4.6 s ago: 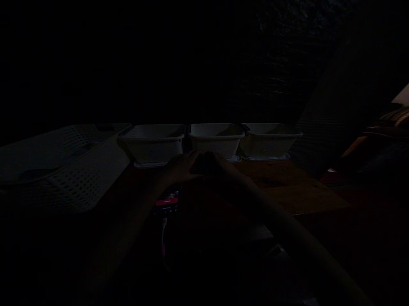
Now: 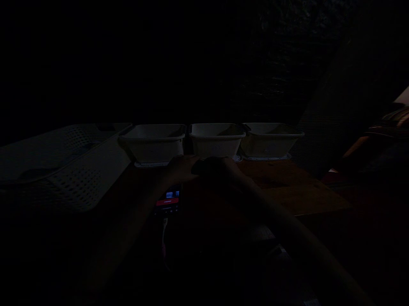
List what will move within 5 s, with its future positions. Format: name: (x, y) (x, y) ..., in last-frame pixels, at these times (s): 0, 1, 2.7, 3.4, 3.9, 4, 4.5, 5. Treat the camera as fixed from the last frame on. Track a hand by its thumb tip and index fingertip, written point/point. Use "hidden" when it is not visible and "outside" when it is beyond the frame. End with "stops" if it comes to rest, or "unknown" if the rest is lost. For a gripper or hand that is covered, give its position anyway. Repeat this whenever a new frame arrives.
right hand: (212, 171)/(207, 164) (208, 178)/(207, 171) unknown

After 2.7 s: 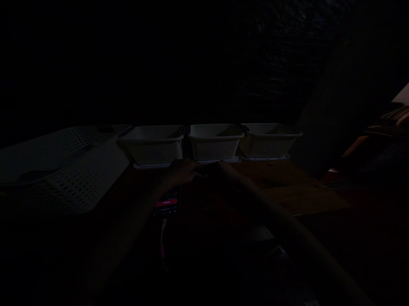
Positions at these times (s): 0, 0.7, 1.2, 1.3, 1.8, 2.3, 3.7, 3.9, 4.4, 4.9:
left hand: (199, 174)/(203, 168) (201, 177)/(201, 169) (202, 179)/(202, 164) (200, 178)/(202, 163) (198, 173)/(199, 161) (201, 173)/(200, 160) (202, 177)/(201, 168) (202, 177)/(202, 168) (202, 178)/(205, 170) (205, 178)/(206, 177)

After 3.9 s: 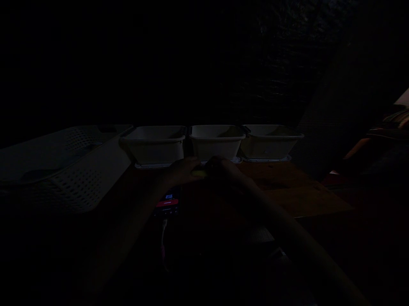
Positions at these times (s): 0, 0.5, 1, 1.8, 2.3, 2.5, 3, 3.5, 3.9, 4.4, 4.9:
left hand: (203, 177)/(203, 169) (203, 178)/(206, 170) (206, 179)/(207, 178) (202, 173)/(203, 166) (198, 176)/(202, 166) (199, 177)/(202, 168) (199, 180)/(204, 177) (198, 176)/(202, 168) (202, 176)/(205, 166) (206, 177)/(208, 176) (204, 182)/(206, 177)
right hand: (210, 174)/(207, 169) (211, 175)/(208, 172) (213, 174)/(212, 175) (213, 172)/(209, 165) (217, 171)/(211, 167) (218, 172)/(212, 169) (217, 175)/(214, 177) (214, 172)/(210, 170) (213, 171)/(209, 169) (214, 174)/(213, 175) unknown

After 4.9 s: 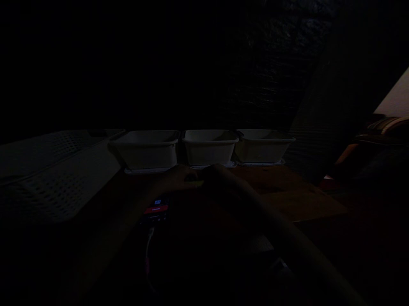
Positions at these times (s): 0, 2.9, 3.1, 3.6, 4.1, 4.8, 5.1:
small dark and yellow cloth: (194, 182) (197, 189) (196, 189) (194, 182) (195, 171) (192, 173) (192, 173)
left hand: (197, 186)/(199, 182) (191, 191)/(196, 184) (191, 191)/(195, 185) (195, 186)/(198, 178) (195, 173)/(195, 166) (195, 171)/(195, 170) (195, 173)/(196, 171)

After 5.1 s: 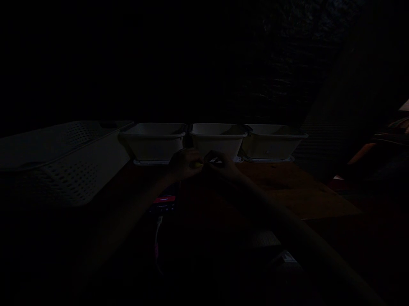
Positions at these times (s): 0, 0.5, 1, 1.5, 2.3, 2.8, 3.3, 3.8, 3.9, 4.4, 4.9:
left hand: (202, 166)/(203, 164) (202, 167)/(203, 164) (202, 166)/(202, 163) (202, 163)/(201, 160) (205, 164)/(204, 157) (202, 160)/(201, 157) (201, 157)/(199, 159) (197, 152)/(197, 155) (197, 152)/(197, 154) (204, 162)/(204, 156) (203, 162)/(204, 158)

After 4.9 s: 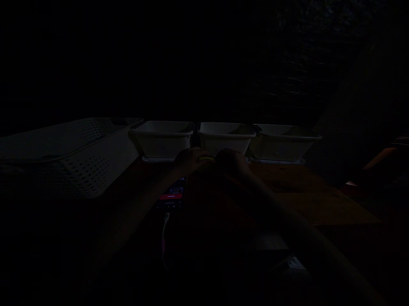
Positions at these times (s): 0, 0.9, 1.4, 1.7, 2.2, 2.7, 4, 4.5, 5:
small dark and yellow cloth: (207, 161) (211, 157) (211, 161) (211, 160) (212, 159) (213, 159) (215, 159) (216, 156) (217, 153)
right hand: (219, 160)/(218, 160) (220, 158)/(218, 154) (222, 160)/(219, 160) (216, 161)/(216, 157) (219, 159)/(217, 155) (218, 161)/(216, 157) (216, 157)/(218, 158) (213, 164)/(215, 153) (216, 161)/(221, 140)

